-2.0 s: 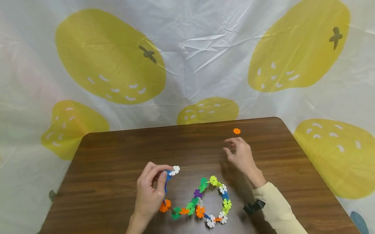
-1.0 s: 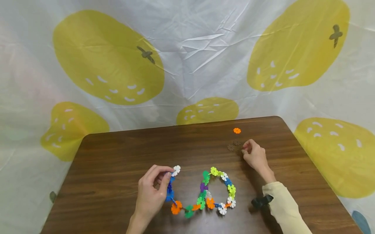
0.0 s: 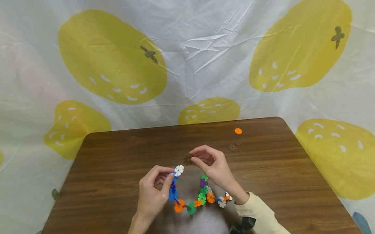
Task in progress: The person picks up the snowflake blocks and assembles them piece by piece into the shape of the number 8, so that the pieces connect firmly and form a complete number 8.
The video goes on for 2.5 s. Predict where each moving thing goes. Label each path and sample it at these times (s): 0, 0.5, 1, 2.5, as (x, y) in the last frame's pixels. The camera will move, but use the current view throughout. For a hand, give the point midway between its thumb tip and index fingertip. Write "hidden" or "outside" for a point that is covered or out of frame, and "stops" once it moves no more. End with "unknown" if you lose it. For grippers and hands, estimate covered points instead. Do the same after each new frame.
brown snowflake block: (188, 159) (185, 164) (182, 167) hidden
right hand: (194, 155) (190, 159) (188, 164) unknown

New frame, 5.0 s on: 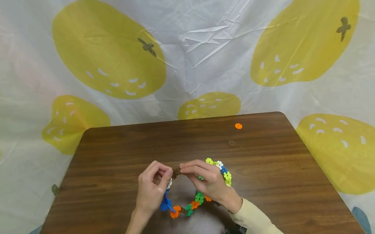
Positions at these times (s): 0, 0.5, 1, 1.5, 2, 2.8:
brown snowflake block: (231, 143) (231, 143) (231, 143) (231, 143) (231, 143) (221, 145)
right hand: (185, 169) (187, 168) (187, 168) (188, 169) (225, 140) (224, 142)

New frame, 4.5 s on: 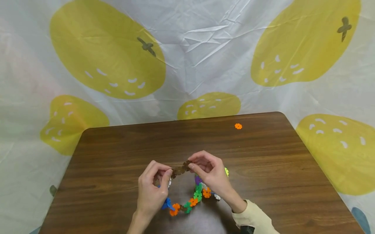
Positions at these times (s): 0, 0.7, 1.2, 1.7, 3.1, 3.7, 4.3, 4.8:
multicolored snowflake block chain: (199, 189) (204, 195) (202, 193) (199, 192) (199, 197) (199, 196) (198, 193) (202, 184)
brown snowflake block: (180, 170) (183, 173) (179, 171) (176, 171) (178, 172) (175, 170) (177, 173) (174, 177)
brown snowflake block: (187, 166) (187, 168) (187, 165) (183, 168) (185, 168) (182, 167) (179, 168) (180, 172)
right hand: (192, 161) (192, 162) (192, 162) (189, 163) (189, 163) (186, 162) (183, 165) (191, 159)

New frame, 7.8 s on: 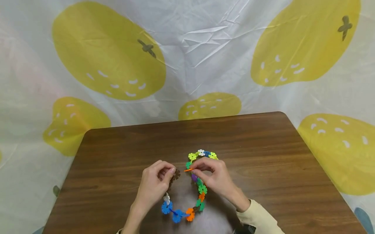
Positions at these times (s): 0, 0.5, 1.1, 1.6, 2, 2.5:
multicolored snowflake block chain: (199, 183) (199, 187) (197, 190) (198, 190) (195, 178) (192, 173)
orange snowflake block: (188, 170) (185, 172) (184, 173) (181, 172) (183, 170) (178, 170)

